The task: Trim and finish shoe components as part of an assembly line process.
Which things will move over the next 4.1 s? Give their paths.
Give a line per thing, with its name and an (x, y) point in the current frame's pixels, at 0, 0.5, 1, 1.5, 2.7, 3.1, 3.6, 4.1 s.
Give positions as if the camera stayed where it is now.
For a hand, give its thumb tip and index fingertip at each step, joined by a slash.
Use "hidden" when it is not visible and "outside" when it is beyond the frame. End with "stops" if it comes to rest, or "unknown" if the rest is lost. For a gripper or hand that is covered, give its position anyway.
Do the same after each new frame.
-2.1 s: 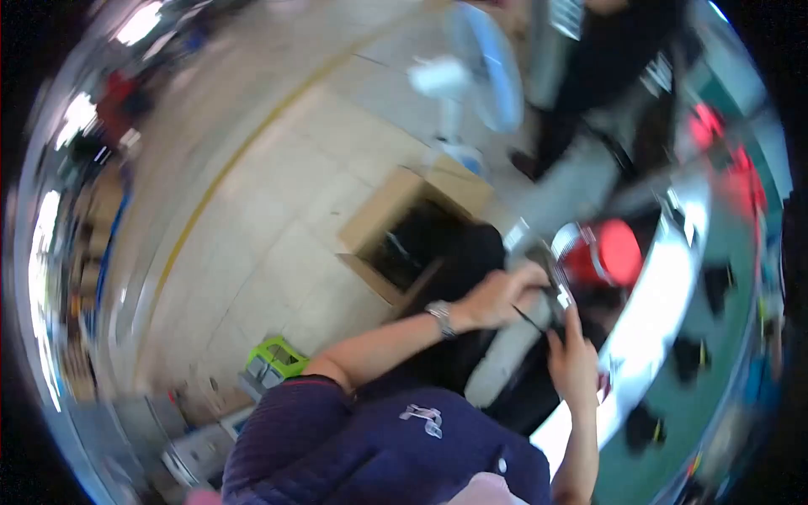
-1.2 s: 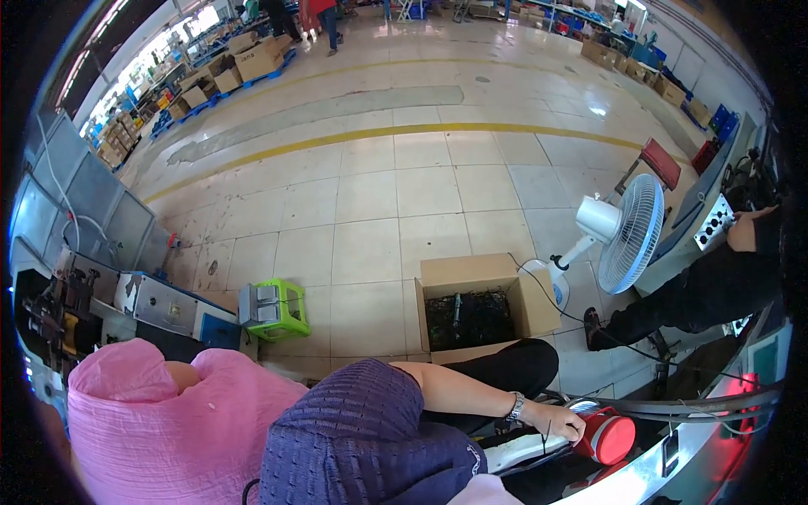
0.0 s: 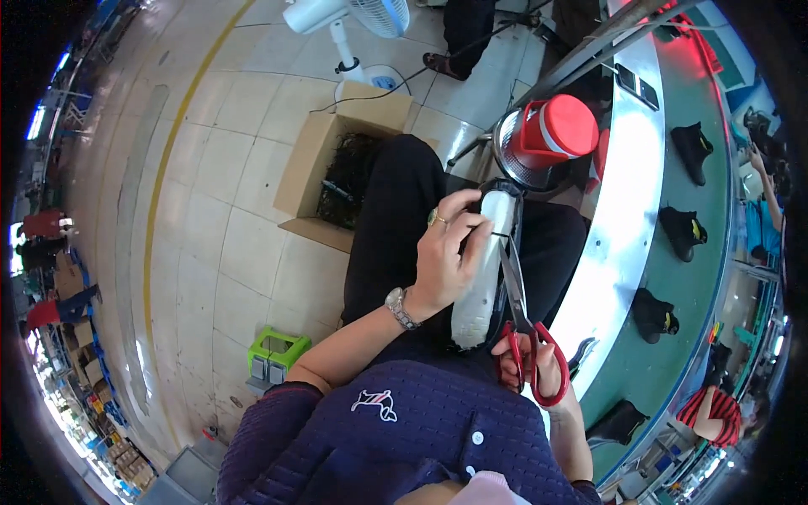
black boot with white insole: (486, 268) (496, 265) (492, 270) (488, 278) (566, 239) (559, 237) (556, 244) (556, 230)
red-handled scissors: (526, 331) (527, 280) (562, 292) (586, 300) (592, 289) stops
green-handled lasting pliers: (578, 357) hidden hidden hidden (578, 379) (581, 330) (583, 295) (597, 273)
left hand: (487, 230)/(484, 221) (506, 228)/(495, 216) (506, 240)/(508, 225) (338, 178)/(319, 151) (557, 220)/(572, 210) (580, 216)/(576, 205) (585, 219)/(564, 212) (542, 257)/(574, 196)
right hand: (556, 348)/(497, 355) (544, 294)/(526, 303) (583, 295)/(587, 296) (587, 298)/(602, 291) (590, 373)/(587, 357) (581, 337)/(587, 305) (580, 286)/(577, 257) (590, 279)/(598, 232)

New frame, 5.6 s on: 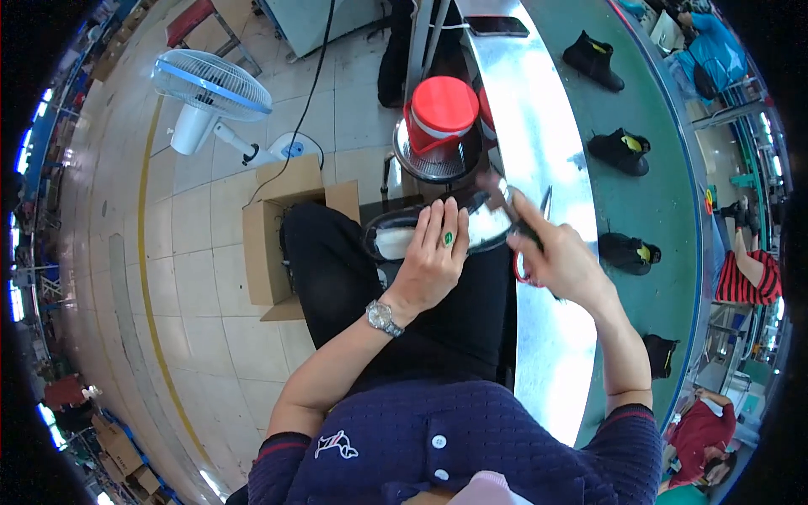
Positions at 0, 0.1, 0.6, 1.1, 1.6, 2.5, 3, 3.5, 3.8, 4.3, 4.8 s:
black boot with white insole: (442, 229) (444, 226) (444, 221) (440, 224) (440, 225) (447, 234) (453, 222) (439, 217) (444, 218) (452, 211) (450, 210)
green-handled lasting pliers: (515, 217) (542, 187) (514, 195) (497, 199) (502, 194) (490, 262) (515, 190) (472, 212) (459, 217) (473, 208) (461, 215)
left hand: (456, 251)/(462, 211) (457, 249)/(462, 211) (458, 242)/(458, 206) (459, 238)/(456, 207) (462, 242)/(458, 206) (443, 243)/(443, 209) (448, 238)/(439, 203) (436, 239)/(433, 215) (434, 240)/(436, 217) (438, 217)/(427, 197) (438, 226)/(423, 204)
right hand: (515, 234)/(519, 182) (519, 223)/(530, 171) (516, 221)/(522, 177) (508, 223)/(508, 174) (501, 230)/(506, 176) (489, 273)/(482, 240) (513, 229)/(507, 178) (486, 241)/(474, 185) (477, 244)/(460, 187) (478, 232)/(471, 181) (462, 239)/(455, 183)

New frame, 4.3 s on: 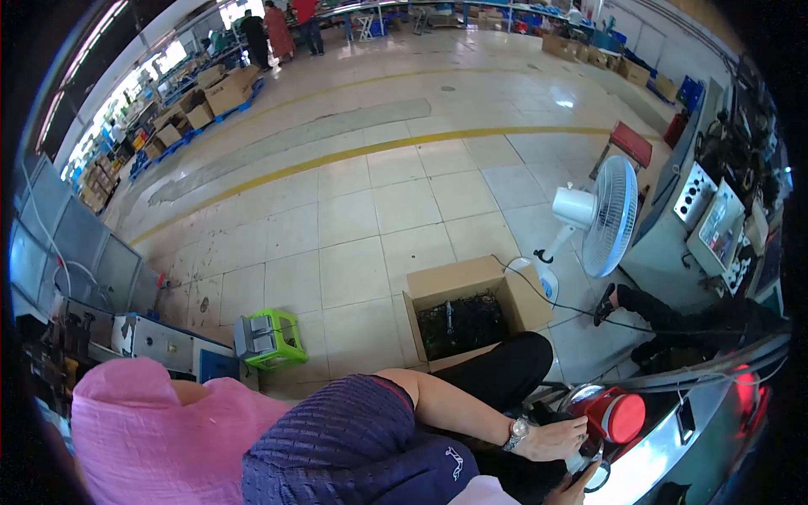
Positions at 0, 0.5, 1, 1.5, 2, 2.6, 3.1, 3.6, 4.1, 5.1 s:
black boot with white insole: (574, 454) (576, 453) (568, 440) (570, 450) (578, 444) (571, 442) (529, 441) (524, 422) (524, 447) (513, 443)
green-handled lasting pliers: (583, 467) (584, 462) (604, 466) (586, 459) (603, 444) (599, 453) (550, 478) (536, 462) (528, 455) (563, 428)
left hand: (569, 447)/(579, 435) (563, 450)/(575, 434) (563, 450)/(578, 434) (559, 450)/(576, 437) (553, 445)/(576, 433) (551, 450)/(584, 430) (526, 450)/(550, 406) (526, 406)/(513, 403) (513, 439)/(502, 435) (532, 436)/(540, 415)
right hand: (567, 476)/(600, 458) (568, 469)/(603, 451) (587, 466)/(621, 451) (573, 469)/(610, 441) (574, 460)/(618, 436) (587, 463)/(622, 441) (535, 486)/(552, 470) (521, 475)/(542, 451) (523, 475)/(535, 442) (561, 446)/(579, 406)

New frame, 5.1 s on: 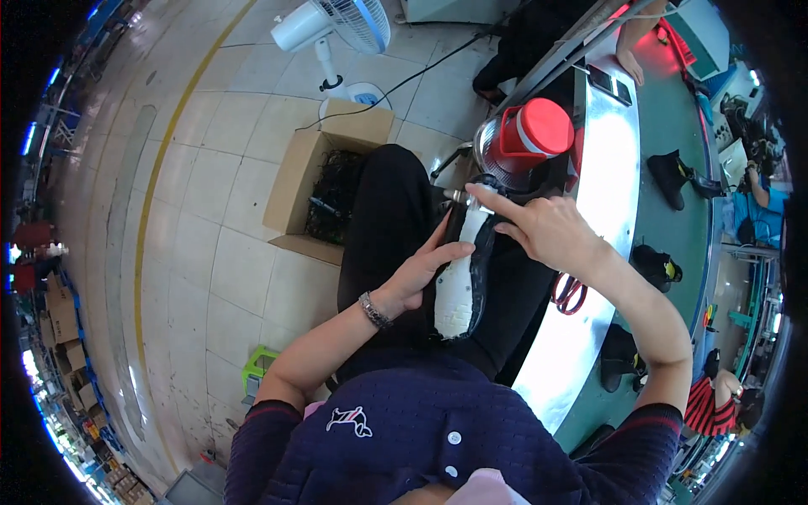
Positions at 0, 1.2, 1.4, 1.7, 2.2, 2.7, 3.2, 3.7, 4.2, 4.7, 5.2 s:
green-handled lasting pliers: (486, 211) (469, 252) (488, 271) (485, 287) (479, 270) (459, 275) (423, 321) (423, 343) (444, 319) (451, 293) (526, 246)
left hand: (469, 244)/(459, 210) (461, 274)/(452, 223) (427, 248)/(448, 229) (430, 255)/(449, 236) (451, 269)/(443, 234) (454, 291)/(454, 257) (448, 324)/(453, 285) (447, 329)/(455, 292) (451, 330)/(458, 303) (439, 329)/(450, 303) (449, 259)/(449, 221)
right hand: (506, 228)/(476, 176) (483, 273)/(463, 217) (513, 287)/(479, 249) (510, 285)/(454, 281) (515, 281)/(464, 250) (485, 289)/(449, 248) (479, 317)/(427, 292) (475, 341)/(416, 330) (487, 325)/(432, 303) (488, 316)/(440, 284) (517, 271)/(534, 214)

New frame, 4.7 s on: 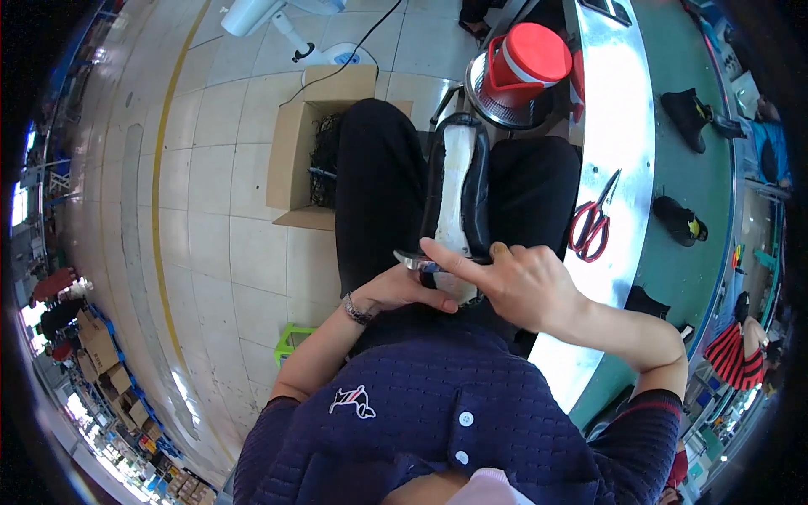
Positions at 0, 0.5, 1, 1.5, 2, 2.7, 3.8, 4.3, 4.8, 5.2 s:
black boot with white insole: (457, 206) (460, 212) (463, 212) (466, 227) (464, 253) (469, 227) (484, 224) (501, 223) (503, 229) (475, 223)
green-handled lasting pliers: (442, 264) (514, 204) (556, 181) (510, 290) (497, 314) (501, 289) hidden hidden hidden hidden
left hand: (443, 297)/(454, 264) (437, 223)/(439, 175) (474, 219)/(457, 172) (447, 289)/(448, 174) (491, 233)/(477, 221) (486, 185)/(484, 197) (506, 218)/(497, 188) (517, 247)/(506, 199) (527, 244)/(516, 204) (493, 209)/(491, 193)
right hand: (490, 283)/(425, 258) (514, 233)/(523, 164) (552, 209)/(549, 166) (510, 275)/(496, 298) (484, 297)/(500, 339) (494, 266)/(499, 313) (572, 245)/(571, 243) (510, 228)/(505, 208) (513, 218)/(523, 212) (514, 204)/(505, 179)

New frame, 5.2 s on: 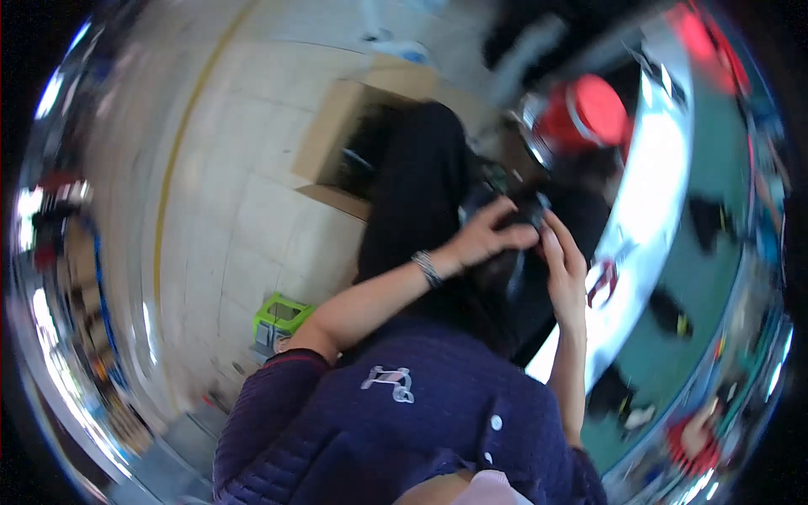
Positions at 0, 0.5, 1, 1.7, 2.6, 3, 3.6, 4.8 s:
black boot with white insole: (511, 246) (491, 255) (470, 211) (627, 427) (560, 466) stops
black boot with white insole: (610, 394) (610, 394) (610, 394) (610, 394) (628, 406) (649, 347) (642, 280) (468, 229)
left hand: (531, 239)/(529, 224) (520, 254)/(514, 238) (491, 155)/(527, 187) (527, 210)/(528, 215) (529, 278)/(536, 271) (596, 325)/(655, 298) (594, 322)/(641, 252) (477, 212)/(471, 194)
right hand: (550, 240)/(547, 216) (506, 290)/(523, 270) (500, 305)/(546, 253) (624, 444)/(628, 449) (637, 424)/(628, 426) (695, 369)/(680, 384) (650, 323)/(687, 298) (574, 360)/(579, 355)

